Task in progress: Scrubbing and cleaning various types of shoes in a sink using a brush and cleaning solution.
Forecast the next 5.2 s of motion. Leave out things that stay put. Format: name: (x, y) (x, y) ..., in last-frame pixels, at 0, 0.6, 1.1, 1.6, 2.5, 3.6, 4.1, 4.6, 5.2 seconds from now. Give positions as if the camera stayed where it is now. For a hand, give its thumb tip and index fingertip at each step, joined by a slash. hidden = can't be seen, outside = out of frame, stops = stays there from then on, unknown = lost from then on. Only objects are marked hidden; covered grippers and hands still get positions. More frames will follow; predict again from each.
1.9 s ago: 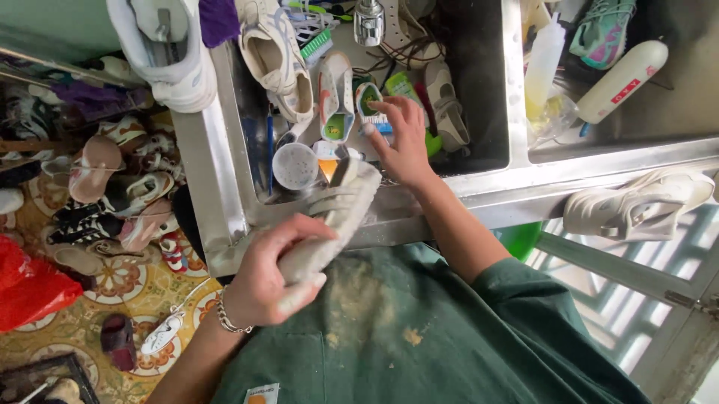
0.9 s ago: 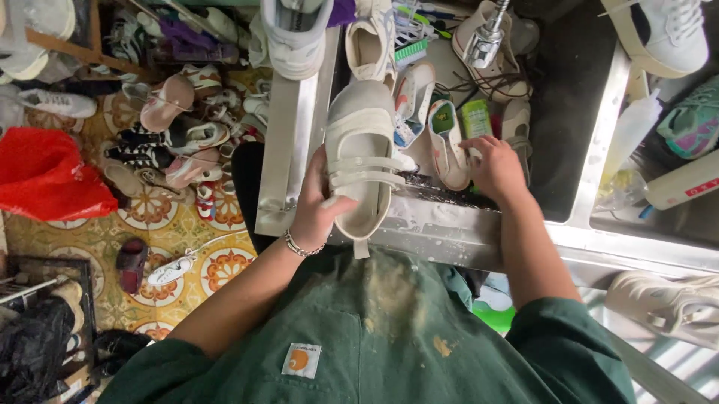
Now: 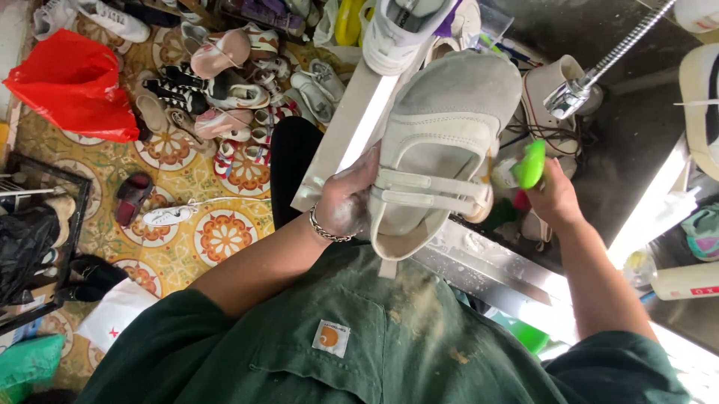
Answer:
white double-strap shoe: (440, 155) (441, 142) (433, 175) (433, 180) (454, 107) (415, 155) (338, 195) (342, 187) (349, 180)
green spray bottle: (515, 171) (547, 265) (591, 293) (579, 270) (552, 277) (604, 204) (541, 101) stops
left hand: (366, 153)/(399, 129) (387, 142)/(405, 129) (399, 160)/(423, 138) (393, 161)/(422, 141) (410, 97)/(450, 88) (395, 187)/(405, 107) (299, 186)/(324, 173) (323, 193)/(324, 198) (325, 206)/(345, 178)
right hand: (518, 177)/(529, 164) (500, 241)/(511, 204) (525, 243)/(521, 207) (526, 221)/(516, 224) (463, 255)/(470, 236) (620, 195)/(615, 179) (492, 161)/(490, 170) (447, 191)/(449, 190) (482, 158)/(477, 148)

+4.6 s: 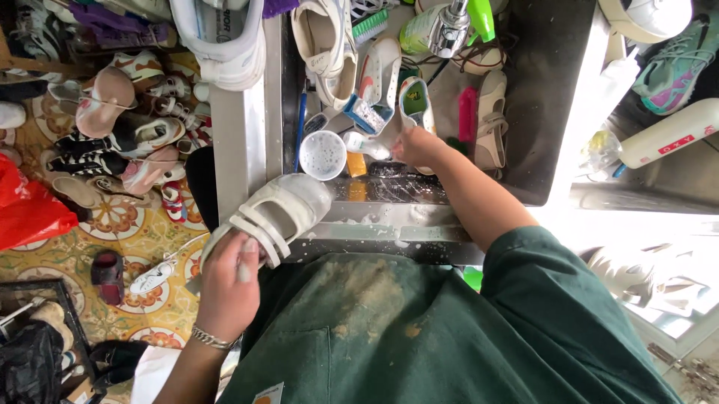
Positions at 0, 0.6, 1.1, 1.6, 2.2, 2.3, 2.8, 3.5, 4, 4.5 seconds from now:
white oval shoe brush: (316, 122) (316, 122) (326, 108) (378, 74) outside outside (426, 74) outside outside (421, 134)
left hand: (249, 241)/(259, 238) (258, 253)/(259, 222) (256, 237)/(267, 213) (258, 238)/(267, 215) (248, 231)/(262, 211) (250, 236)/(263, 210) (243, 214)/(272, 206) (254, 219)/(275, 195) (213, 217)/(271, 197) (219, 214)/(282, 191)
right hand: (393, 156)/(395, 153) (409, 113)/(399, 105) (332, 124)/(330, 117) (382, 106)/(379, 97) outside outside (440, 61)/(413, 52) outside outside (420, 149)/(422, 142)

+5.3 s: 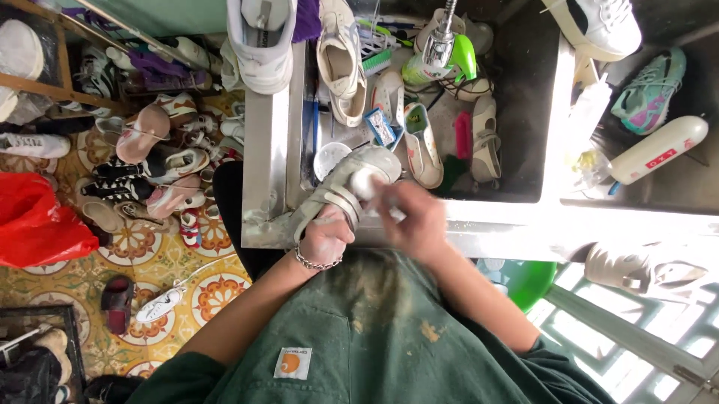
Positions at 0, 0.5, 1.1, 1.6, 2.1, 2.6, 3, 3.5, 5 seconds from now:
white double-strap shoe: (343, 191) (337, 206) (342, 207) (326, 213) (329, 213) (319, 212) (334, 223) (323, 217) (323, 221)
white oval shoe brush: (371, 186) (400, 176) (388, 198) (398, 190) (407, 186) (406, 177) (400, 171) (403, 183) (398, 195)
left hand: (350, 231)/(366, 187) (363, 256)/(378, 198) (360, 254)/(379, 193) (360, 259)/(362, 208) (358, 264)/(362, 216) (343, 264)/(349, 214) (357, 277)/(361, 227) (358, 265)/(359, 213) (345, 256)/(350, 262)
right hand: (369, 205)/(374, 208) (397, 186)/(404, 180) (384, 204)/(386, 192) (391, 201)/(393, 184) (405, 192)/(408, 181) (406, 180)/(407, 172) (399, 172)/(400, 166) (399, 177)/(401, 172) (398, 180)/(405, 195)

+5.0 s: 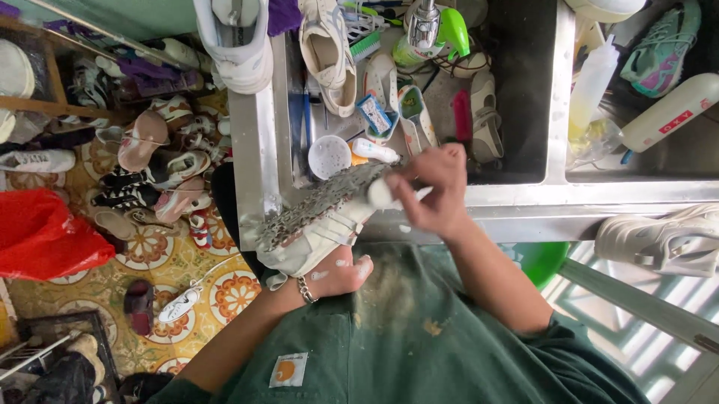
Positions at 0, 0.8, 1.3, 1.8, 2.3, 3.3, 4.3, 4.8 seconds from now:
white double-strap shoe: (322, 219) (330, 209) (330, 208) (324, 199) (328, 197) (289, 206) (297, 195) (298, 202)
white oval shoe brush: (389, 192) (414, 167) (408, 178) (440, 134) (366, 141) (456, 105) (435, 101) hidden
left hand: (347, 252)/(352, 257) (368, 259)/(360, 192) (333, 260)/(343, 192) (315, 225)/(324, 173) (329, 215)/(334, 166) (294, 208)/(297, 177) (278, 200)/(307, 171) (279, 205)/(308, 185)
right hand: (387, 177)/(397, 191) (416, 150)/(428, 164) (410, 165)/(417, 175) (434, 123)/(440, 130) (347, 170)/(362, 162) (444, 123)/(474, 100) (460, 111)/(440, 111) (443, 101)/(438, 97)

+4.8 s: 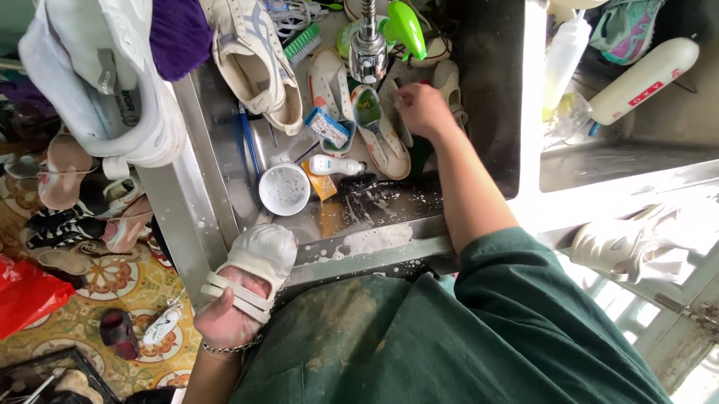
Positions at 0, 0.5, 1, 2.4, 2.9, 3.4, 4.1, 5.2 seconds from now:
yellow and green sponge: hidden hidden hidden outside (363, 106) (372, 100) (375, 94) (342, 142)
left hand: (229, 289)/(260, 247) (237, 286)/(259, 264) (240, 286)/(253, 287) (244, 267)/(259, 277) (237, 274)/(254, 276) (231, 266)/(258, 292) (231, 276)/(267, 242) (210, 263)/(238, 277)
right hand: (401, 103)/(395, 95) (357, 79)/(371, 72) (374, 85)/(372, 79) outside (386, 70)/(353, 67) (377, 74)/(372, 91) (395, 34)/(379, 71) (332, 158)/(328, 138)

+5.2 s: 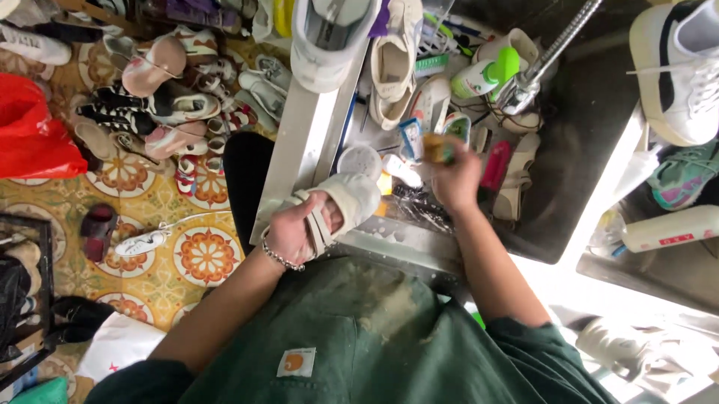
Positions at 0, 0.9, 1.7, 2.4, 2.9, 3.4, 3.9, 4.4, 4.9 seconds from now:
white double-strap shoe: (335, 211) (337, 204) (359, 239) (369, 237) (347, 228) (340, 238) (344, 230) (347, 236) (417, 226)
yellow and green sponge: (438, 149) (439, 170) (423, 245) (464, 229) (455, 252) (428, 266) (420, 277) (437, 269) (410, 262)
left hand: (313, 183)/(322, 207) (326, 205)/(339, 197) (409, 278)/(416, 218) (409, 286)/(406, 212) (355, 260)/(363, 266) (360, 268)/(366, 280) (368, 257)/(364, 273) (404, 267)/(377, 253) (321, 191)/(411, 221)
right hand: (421, 158)/(429, 140) (429, 175)/(442, 161) (417, 229)/(416, 224) (461, 218)/(461, 213) (450, 241)/(447, 233) (417, 259)/(412, 247) (413, 279)/(404, 258) (424, 265)/(411, 246) (395, 264)/(388, 242)

